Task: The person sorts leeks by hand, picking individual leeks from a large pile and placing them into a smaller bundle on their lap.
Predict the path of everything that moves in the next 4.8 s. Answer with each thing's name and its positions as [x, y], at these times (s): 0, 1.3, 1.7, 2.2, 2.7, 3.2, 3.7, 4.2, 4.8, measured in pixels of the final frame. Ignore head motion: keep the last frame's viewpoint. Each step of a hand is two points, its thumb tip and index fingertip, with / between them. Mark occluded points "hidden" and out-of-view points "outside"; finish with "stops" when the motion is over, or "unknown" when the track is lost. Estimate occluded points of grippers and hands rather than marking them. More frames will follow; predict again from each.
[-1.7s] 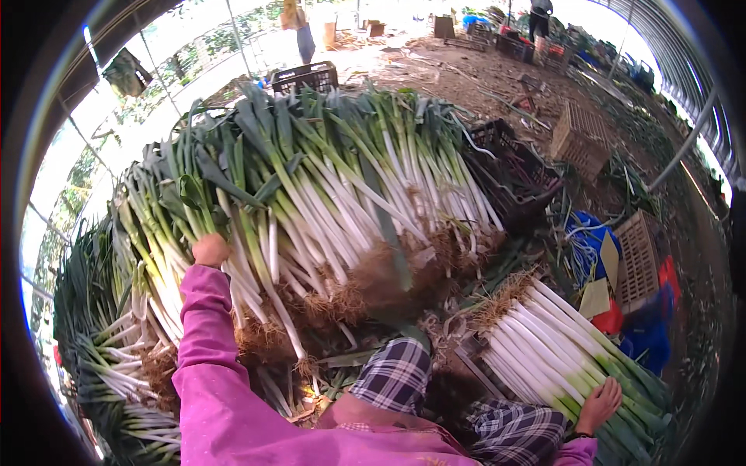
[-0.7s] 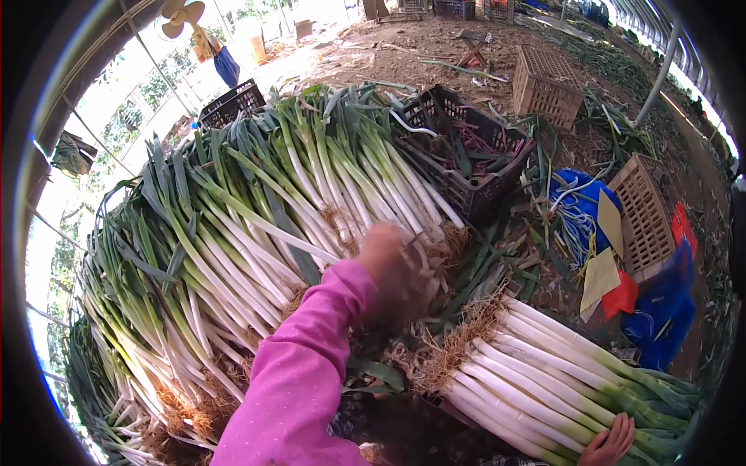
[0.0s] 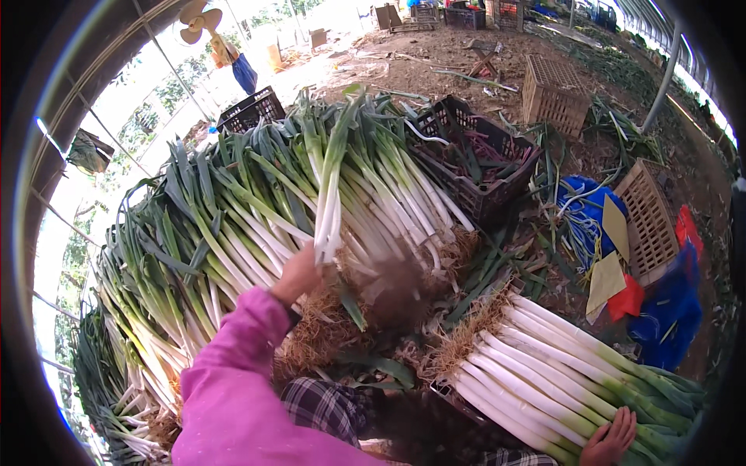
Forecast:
white and green leek: [325, 192] [647, 364] [608, 385] [591, 380] [591, 382] [596, 390] [586, 382] stops
slender white and green leek: [336, 203] [359, 196] stops
left hand: [318, 268]/[314, 258] [568, 353]/[584, 324] [572, 375]/[582, 360] [590, 387]/[593, 371] [573, 378]/[582, 365] [516, 342]/[522, 333] [493, 336]/[498, 319] [500, 299]/[502, 295] [437, 230]/[435, 225]
right hand: [610, 422]/[623, 406] [600, 411]/[615, 400] [599, 417]/[612, 407] [601, 418]/[613, 406] [610, 403]/[622, 389] [600, 402]/[614, 389] [598, 404]/[614, 394] [609, 407]/[625, 394] [610, 421]/[624, 403]

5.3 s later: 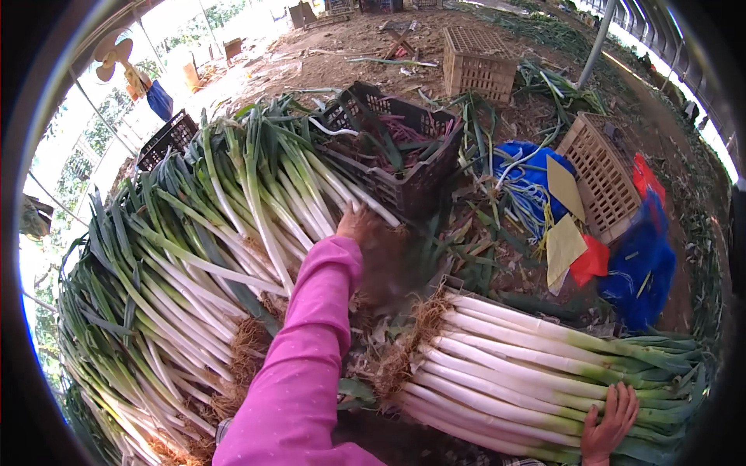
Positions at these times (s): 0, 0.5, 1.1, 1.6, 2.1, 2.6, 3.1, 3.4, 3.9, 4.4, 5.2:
thick leek with long leaves: hidden [274, 191] [353, 208] [358, 212] [226, 181] hidden [720, 288] [594, 360] [580, 356] [591, 358] [582, 357]
left hand: [367, 230]/[375, 217] [275, 255]/[273, 250] [349, 221]/[330, 223] [378, 209]/[365, 211] [209, 200]/[209, 193] unknown
right hand: [595, 408]/[615, 389] [592, 400]/[610, 379] [588, 401]/[609, 381] [591, 403]/[611, 384] [579, 386]/[600, 366] [578, 375]/[598, 356] [575, 388]/[599, 365] [576, 396]/[599, 376] [590, 388]/[607, 365] [686, 326]/[688, 319] [651, 346]/[654, 338]

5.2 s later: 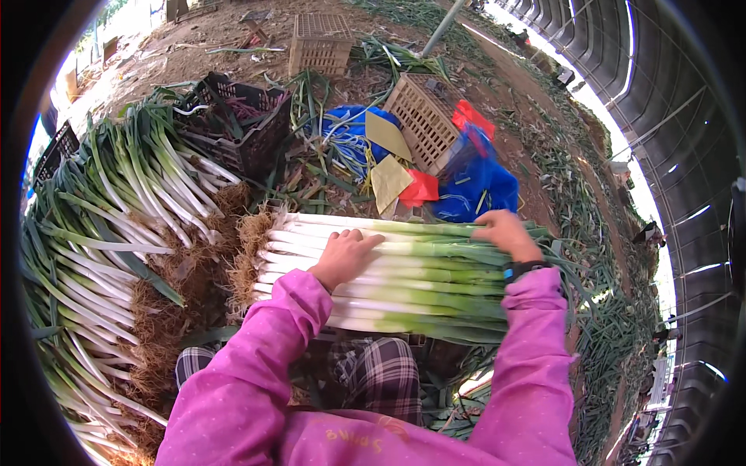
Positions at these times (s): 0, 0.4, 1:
right hand: [482, 230]/[485, 225] [560, 230]/[560, 229] [463, 242]/[461, 229]

